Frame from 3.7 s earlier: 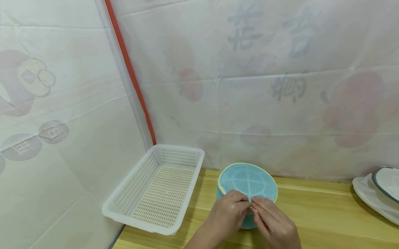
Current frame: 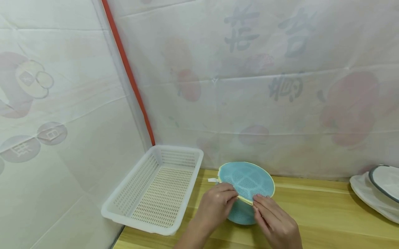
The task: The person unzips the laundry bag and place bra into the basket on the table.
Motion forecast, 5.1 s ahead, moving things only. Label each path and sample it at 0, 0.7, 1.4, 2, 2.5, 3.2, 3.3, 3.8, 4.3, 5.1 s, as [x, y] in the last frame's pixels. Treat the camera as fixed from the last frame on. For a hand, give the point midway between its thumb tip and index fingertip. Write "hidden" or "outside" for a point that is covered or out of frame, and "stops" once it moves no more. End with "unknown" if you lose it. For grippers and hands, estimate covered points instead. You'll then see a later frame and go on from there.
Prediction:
left hand: [245, 198] [257, 206] [256, 206] [249, 201] [242, 196] [255, 206] [256, 206] [256, 207] [253, 205] unknown

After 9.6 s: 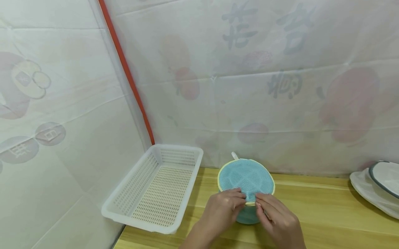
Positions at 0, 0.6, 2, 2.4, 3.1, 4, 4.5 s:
left hand: [252, 204] [243, 197] [254, 207] [255, 207] [245, 198] [254, 204] [256, 205]
right hand: [263, 205] [264, 205] [255, 209] [256, 209] [262, 206] [257, 207] [259, 207]

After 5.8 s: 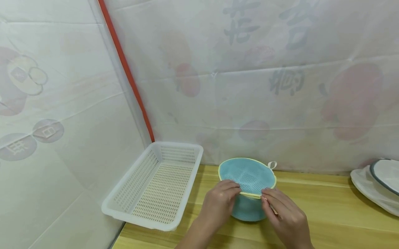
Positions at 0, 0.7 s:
left hand: [247, 193] [254, 201]
right hand: [270, 200] [259, 207]

